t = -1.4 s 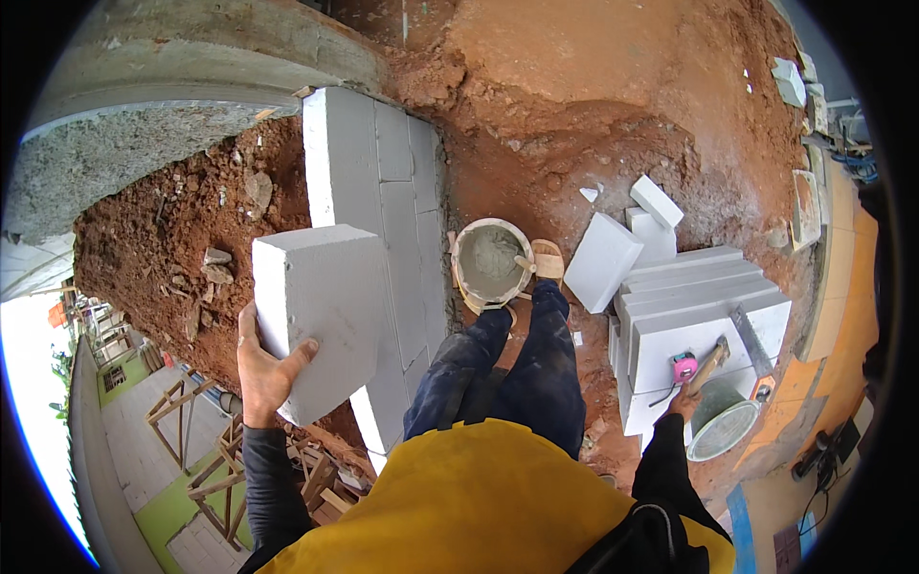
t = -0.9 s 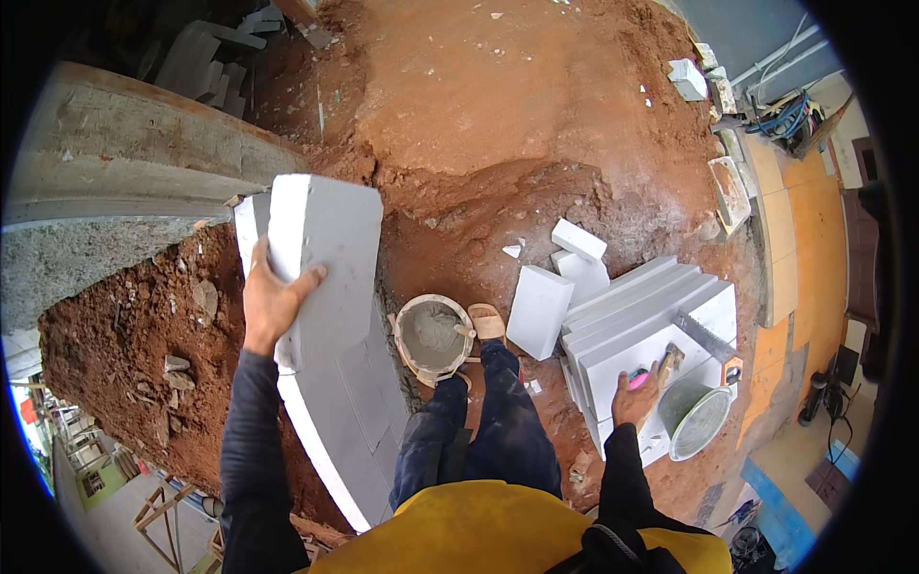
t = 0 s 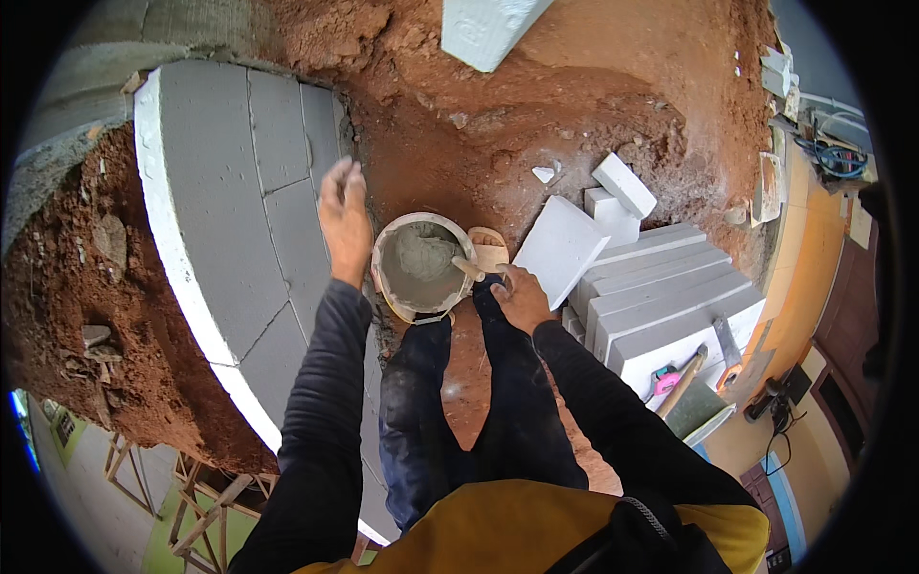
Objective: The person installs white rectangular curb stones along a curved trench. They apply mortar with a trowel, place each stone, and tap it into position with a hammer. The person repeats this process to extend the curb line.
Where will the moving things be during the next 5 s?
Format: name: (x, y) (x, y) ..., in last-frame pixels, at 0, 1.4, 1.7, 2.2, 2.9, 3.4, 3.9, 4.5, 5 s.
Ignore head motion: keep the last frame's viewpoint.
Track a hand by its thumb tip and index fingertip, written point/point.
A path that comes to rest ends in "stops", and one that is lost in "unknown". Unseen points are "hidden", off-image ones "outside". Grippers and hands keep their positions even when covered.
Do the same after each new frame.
mortar bucket: (424, 265) (352, 389) (345, 369) (350, 379) (371, 405) (377, 399) (383, 380) (386, 376) (384, 363)
masonry trowel: (458, 265) (395, 396) (298, 335) (157, 154) (177, 222) (242, 190) (250, 135) (257, 115) (249, 41)
left hand: (361, 183)/(345, 166) (324, 447)/(312, 426) (323, 439)/(310, 412) (345, 453)/(332, 427) (367, 459)/(357, 443) (372, 452)/(362, 438) (381, 444)/(372, 426) (386, 438)/(377, 422) (384, 430)/(375, 414)
right hand: (495, 291)/(508, 267) (467, 437)/(486, 426) (408, 420)/(426, 385) (161, 180)/(168, 219) (196, 272)/(214, 301) (280, 226)/(325, 204) (299, 170)/(306, 144) (316, 97)/(299, 80) (298, 58)/(321, 34)

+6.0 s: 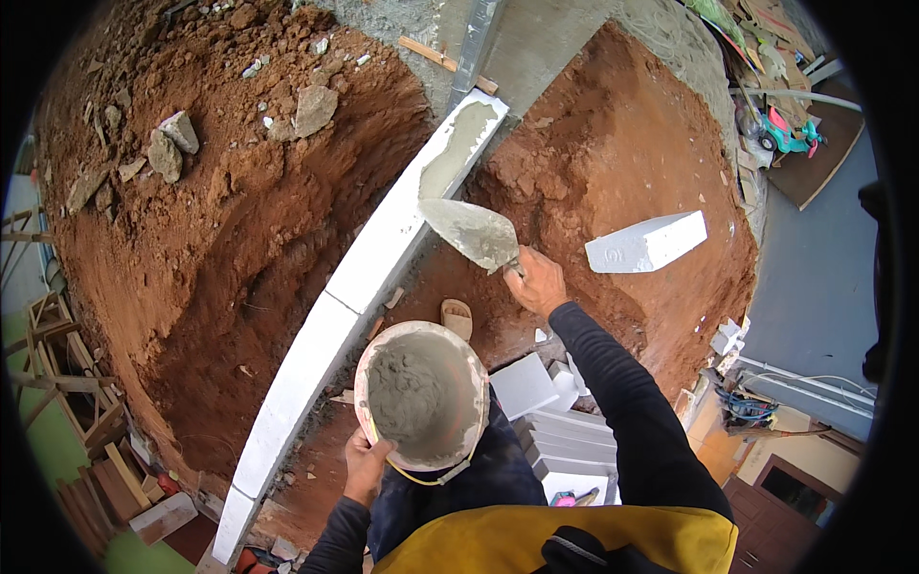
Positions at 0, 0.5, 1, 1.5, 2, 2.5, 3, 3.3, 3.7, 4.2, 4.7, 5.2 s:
mortar bucket: (422, 396) (418, 401) (440, 403) (431, 394) (423, 398) (423, 403) (434, 391) (440, 384) (453, 375) (451, 370) (446, 375) (463, 374)
masonry trowel: (478, 235) (511, 302) (438, 407) (479, 306) (455, 250) (487, 236) (482, 194) (508, 186) (519, 196) (525, 157) (530, 262) (454, 402)
left hand: (391, 444)/(390, 426) (391, 441)/(391, 422) (402, 436)/(403, 417) (393, 431)/(394, 416) (392, 441)/(391, 422) (396, 444)/(396, 426) (400, 435)/(398, 420) (401, 433)/(401, 414) (408, 427)/(407, 410) (405, 426)/(406, 408) (403, 422)/(406, 406) (405, 416)/(408, 394)
right hand: (504, 265)/(514, 255) (539, 344)/(548, 328) (463, 427)/(481, 437) (520, 346)/(529, 364) (487, 284)/(506, 276) (516, 268)/(522, 253) (526, 226)/(533, 214) (528, 220)/(540, 213) (528, 230)/(538, 225) (541, 196)/(553, 190) (555, 307)/(567, 298) (483, 421)/(508, 430)

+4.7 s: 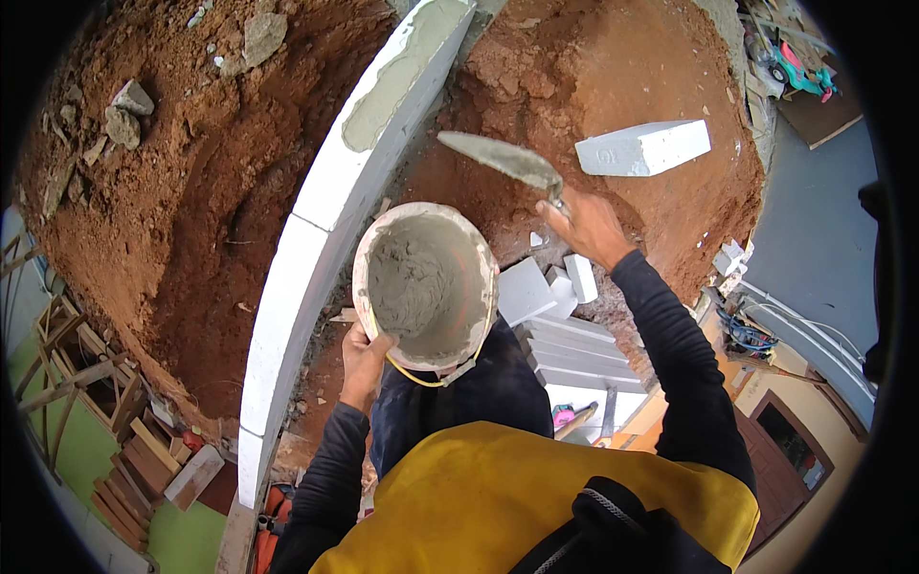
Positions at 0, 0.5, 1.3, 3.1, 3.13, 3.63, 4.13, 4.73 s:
mortar bucket: (425, 287) (437, 285) (427, 274) (417, 233) (417, 234) (421, 241) stops
masonry trowel: (513, 162) (439, 314) (495, 46) (422, 231) (420, 233) (407, 251) (398, 256) (442, 264)
left hand: (390, 339)/(392, 322) (389, 333)/(391, 310) (388, 336)/(387, 316) (397, 275)/(391, 269) (397, 276)/(389, 270) (377, 310)/(374, 297) (422, 183)/(425, 160) (696, 155)/(678, 92)
right hand: (542, 210)/(556, 201) (470, 334)/(498, 343) (508, 95)/(521, 101) (433, 248)/(438, 242) (429, 249)/(435, 243) (405, 272)/(402, 267) (418, 283)/(427, 284) (459, 304)/(459, 304)

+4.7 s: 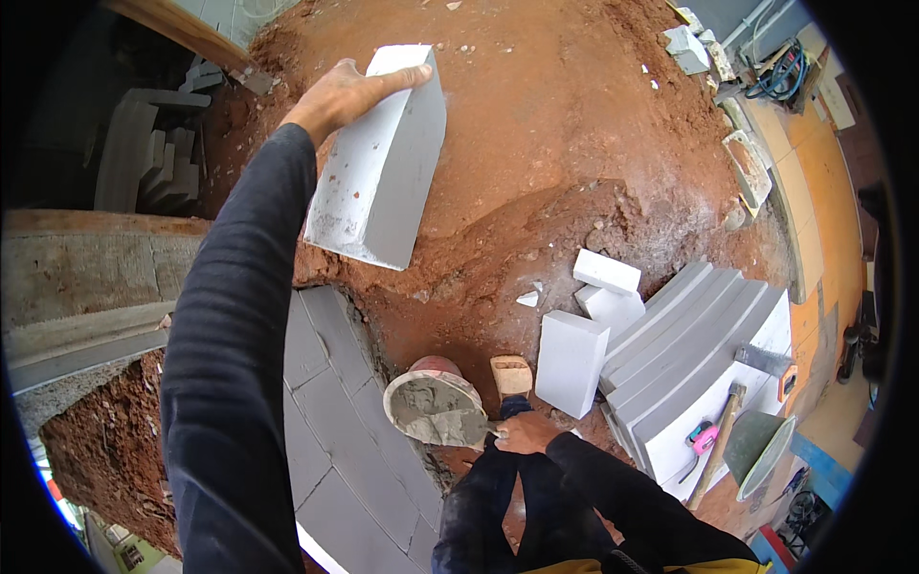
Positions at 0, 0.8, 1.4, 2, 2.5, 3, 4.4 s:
white concrete block: (381, 158) (321, 541) outside outside outside outside outside
masonry trowel: (452, 426) (380, 522) outside outside (429, 532) (460, 388) (394, 531)
left hand: (426, 82)/(354, 72) outside/(196, 545) outside outside outside outside outside
right hand: (496, 445)/(504, 437) outside outside outside outside (484, 410)/(492, 407) outside

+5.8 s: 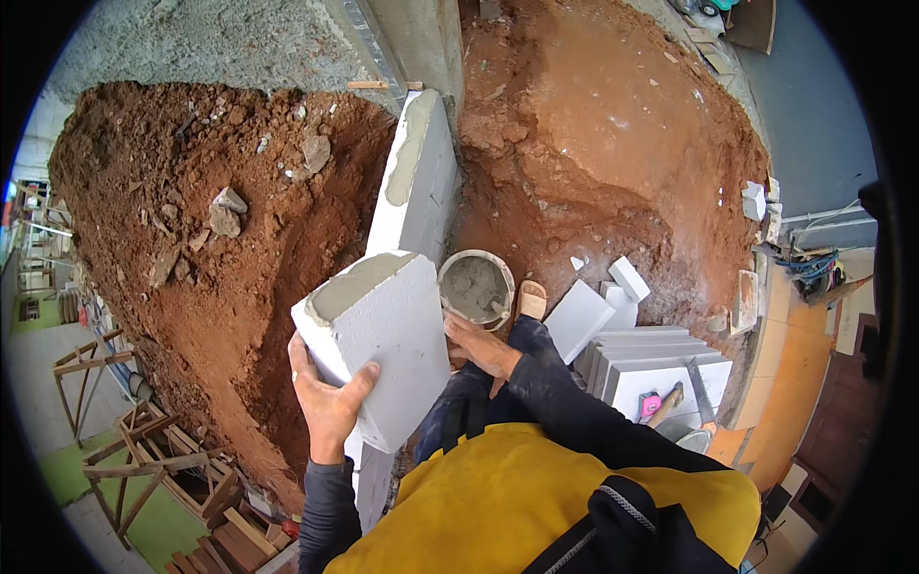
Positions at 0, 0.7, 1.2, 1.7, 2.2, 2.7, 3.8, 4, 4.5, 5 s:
white concrete block: (376, 342) (393, 135) (392, 119) (391, 117) (394, 114) (401, 100) (404, 106) (405, 109) (408, 108) (393, 108)
left hand: (372, 370)/(316, 323) (397, 160)/(346, 126) (393, 138)/(346, 110) (392, 135)/(347, 107) (394, 136)/(350, 103) (405, 128)/(358, 99) (375, 158)/(378, 156) (379, 159)/(382, 156) (384, 155)/(381, 151) (389, 142)/(355, 108)
right hand: (446, 321)/(440, 308) (416, 149)/(426, 167) (403, 138)/(415, 155) (401, 137)/(413, 152) (405, 133)/(417, 149) (419, 131)/(424, 146) (421, 89)/(428, 102) (427, 90)/(431, 106) (429, 87)/(432, 99) (458, 150)/(474, 152)

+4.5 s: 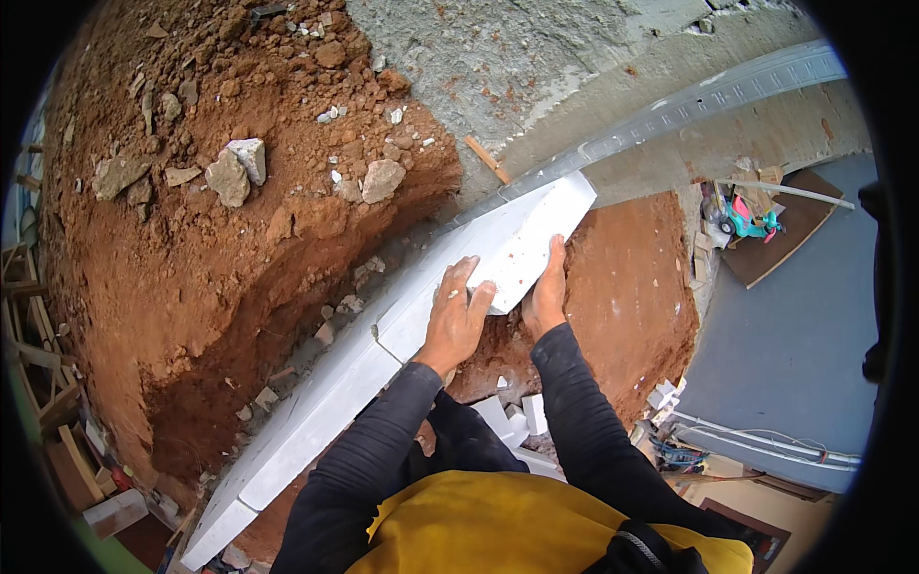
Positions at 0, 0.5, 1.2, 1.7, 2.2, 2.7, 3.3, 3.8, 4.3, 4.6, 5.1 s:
white concrete block: (527, 241) (527, 244) (529, 219) stops
wooden-handled hammer: hidden hidden (504, 522) (537, 524) (604, 309) (580, 234) (535, 356) (464, 344) (485, 383) (597, 311) (603, 239)
left hand: (490, 286)/(471, 260) (494, 267)/(495, 210) (481, 194)/(510, 160) (503, 236)/(523, 192) (518, 252)/(538, 209) (523, 258)/(540, 215) (521, 254)/(536, 208) unknown
right hand: (557, 238)/(535, 231) (547, 325)/(534, 306) (471, 528)/(480, 540) (521, 529)/(511, 536) (589, 365)/(605, 342) (573, 287)/(582, 278) (524, 394)/(538, 389) (479, 383)/(494, 361) (501, 424)/(507, 406) (594, 355)/(580, 355) (604, 270)/(590, 289)

